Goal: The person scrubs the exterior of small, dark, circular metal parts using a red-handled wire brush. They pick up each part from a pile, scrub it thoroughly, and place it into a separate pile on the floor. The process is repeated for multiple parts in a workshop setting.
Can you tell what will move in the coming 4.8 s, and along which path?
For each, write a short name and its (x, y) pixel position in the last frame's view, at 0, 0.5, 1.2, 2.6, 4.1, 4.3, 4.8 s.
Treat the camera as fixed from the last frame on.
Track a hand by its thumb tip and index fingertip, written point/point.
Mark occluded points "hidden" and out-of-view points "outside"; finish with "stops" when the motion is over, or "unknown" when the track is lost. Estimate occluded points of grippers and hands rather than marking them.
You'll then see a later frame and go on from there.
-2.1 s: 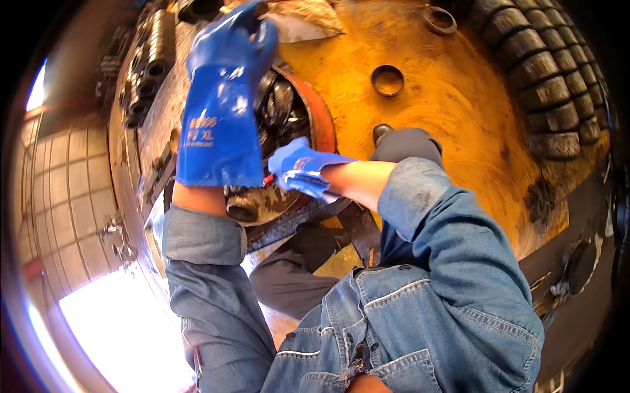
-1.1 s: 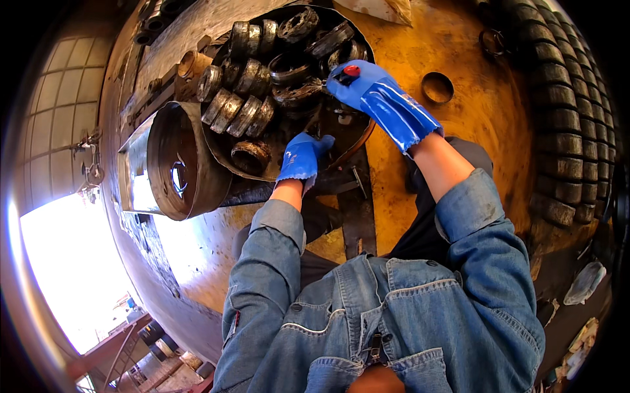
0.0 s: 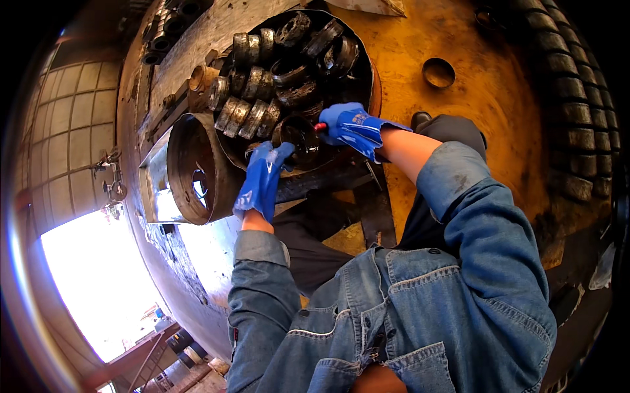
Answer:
red-tipped brush: (317, 129) (300, 122) (300, 129) (315, 122) (306, 137) (302, 154) (302, 141)
dark metal bearing ring: (296, 140) (303, 154) (290, 151) (312, 140) (292, 154) (289, 155) (287, 149)
left hand: (290, 146)/(282, 156) (295, 154)/(293, 154) (284, 155)/(282, 160) (304, 140)/(294, 141) (288, 134)/(285, 140) (288, 140)/(283, 142) (281, 155)/(268, 154)
right hand: (327, 135)/(329, 129) (290, 124)/(296, 126) (294, 143)/(311, 140) (305, 139)/(326, 136) (296, 152)/(307, 151) (305, 156)/(309, 150) (296, 154)/(310, 152)

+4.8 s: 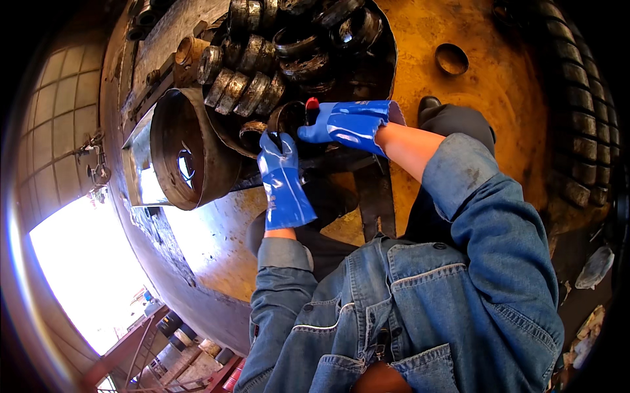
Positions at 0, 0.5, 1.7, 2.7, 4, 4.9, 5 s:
red-tipped brush: (311, 117) (309, 107) (321, 97) hidden (316, 85) stops
dark metal bearing ring: (291, 125) (291, 124) (298, 112) (262, 96) (280, 92) (272, 103) (271, 107)
left hand: (285, 132)/(269, 129) (289, 131)/(271, 122) (290, 120)/(280, 109) (242, 112)/(240, 121) (259, 109)/(264, 92) (255, 106)/(253, 99) (253, 107)/(250, 101)
right hand: (304, 132)/(318, 130) (310, 113)/(316, 108) (314, 110)/(326, 109) (283, 111)/(276, 83) (292, 131)/(286, 122) (416, 37)/(410, 21) (504, 78)/(504, 65)

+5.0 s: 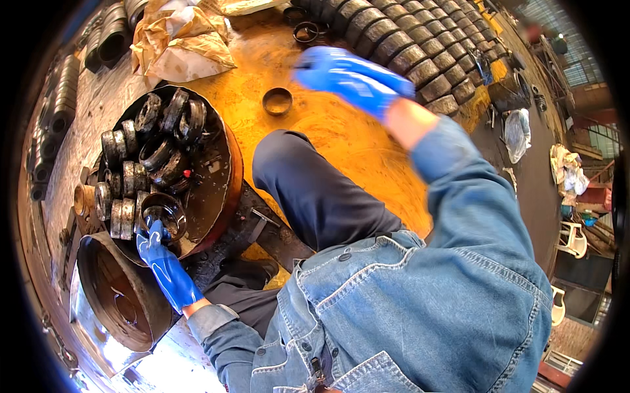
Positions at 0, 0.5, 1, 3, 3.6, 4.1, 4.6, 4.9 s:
red-tipped brush: (181, 178) (181, 178) (181, 178) (183, 173) (181, 176) (179, 172) (188, 164) (185, 181)
dark metal bearing ring: (161, 217) (160, 221) (167, 216) (182, 210) (185, 216) (181, 220) (183, 220) (188, 215)
left hand: (149, 223)/(145, 219) (155, 225)/(150, 222) (164, 216)/(155, 212) (176, 221)/(164, 201) (177, 222)/(159, 227) (166, 228)/(170, 230) (175, 216)/(175, 206) (153, 220)/(174, 205)
right hand: (297, 78)/(297, 70) (485, 173)/(493, 173) (219, 138)/(226, 121) (171, 181)/(179, 174) (173, 185)/(184, 178) (168, 182)/(183, 175) (188, 177)/(198, 167) (201, 187)/(205, 175)

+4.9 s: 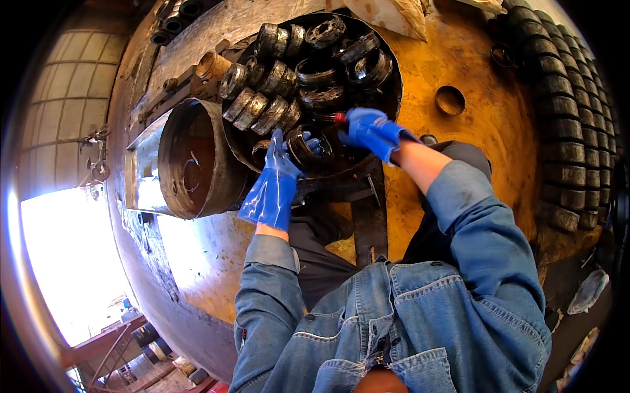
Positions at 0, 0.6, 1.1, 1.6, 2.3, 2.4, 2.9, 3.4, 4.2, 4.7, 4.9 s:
red-tipped brush: (327, 118) (323, 106) (351, 114) (362, 89) (363, 110) (360, 108) (343, 102) (353, 128) (335, 161) (341, 134) (336, 134)
dark metal bearing ring: (309, 147) (309, 151) (298, 145) (314, 129) (304, 126) (303, 129) (303, 141) (308, 145) stops
left hand: (274, 131)/(302, 131) (264, 135)/(293, 134) (255, 137)/(276, 135) (286, 123)/(297, 114) (273, 127)/(283, 118) (273, 128)/(284, 119) (266, 131)/(285, 127) (276, 135)/(291, 132) (276, 140)/(290, 135) stops
right hand: (340, 135)/(349, 125) (307, 112)/(326, 113) (337, 116)/(352, 119) (346, 95)/(358, 91) (348, 106)/(352, 112) (346, 103)/(353, 111) (328, 105)/(334, 102) (339, 125)/(353, 128) (324, 165)/(318, 161) (327, 142)/(338, 141) (325, 133)/(335, 130)

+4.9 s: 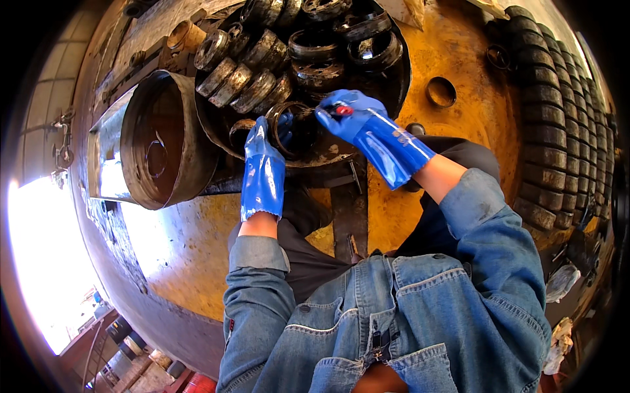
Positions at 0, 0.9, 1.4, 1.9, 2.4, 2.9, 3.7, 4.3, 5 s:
red-tipped brush: (330, 114) (335, 90) (329, 94) (326, 75) (317, 75) (317, 76) (316, 79) (326, 85) (343, 97)
dark metal bearing ring: (292, 129) (287, 132) (272, 137) (266, 130) (265, 134) (273, 132) (273, 132) (256, 113) (338, 43)
left hand: (258, 117)/(274, 113) (282, 117)/(278, 112) (285, 132)/(263, 138) (284, 130)/(282, 136) (276, 135)/(269, 134) (298, 135)/(293, 137) (298, 140)/(294, 142) (273, 119)/(274, 122) outside/(466, 1)
right hand: (321, 112)/(330, 110) (323, 89)/(333, 91) (332, 102)/(342, 103) (343, 104)/(349, 100) (335, 103)/(340, 100) (334, 104)/(336, 100) (331, 100)/(336, 97) (351, 133)/(347, 125) (372, 142)/(370, 134)

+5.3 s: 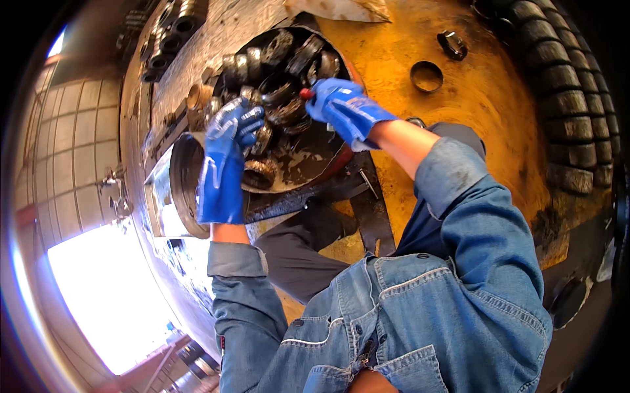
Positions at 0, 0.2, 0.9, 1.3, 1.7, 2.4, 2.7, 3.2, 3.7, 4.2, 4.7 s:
red-tipped brush: (306, 97) (316, 81) (322, 72) (319, 88) (314, 80) (309, 126) (296, 124) (323, 121) (313, 141) (329, 116) (297, 125)
dark metal bearing ring: hidden hidden hidden hidden hidden (301, 158) (309, 160) (287, 157) (292, 158) (295, 158) (305, 161)
left hand: (239, 109)/(246, 101) (269, 159)/(270, 152) (331, 141)/(331, 113) (342, 120)/(343, 115) (340, 135)/(342, 120) (293, 161)/(284, 157) (301, 162)/(295, 158) (280, 163)/(276, 158) (291, 161)/(284, 156) (294, 162)/(289, 155) (313, 163)/(308, 155)
right hand: (310, 109)/(320, 103) (312, 90)/(327, 83) (310, 79)/(326, 68) (310, 93)/(327, 88) (306, 86)/(325, 78) (329, 132)/(333, 125) (288, 128)/(307, 123) (317, 130)/(328, 121) (304, 152)/(318, 148) (319, 123)/(334, 119) (282, 131)/(300, 123)

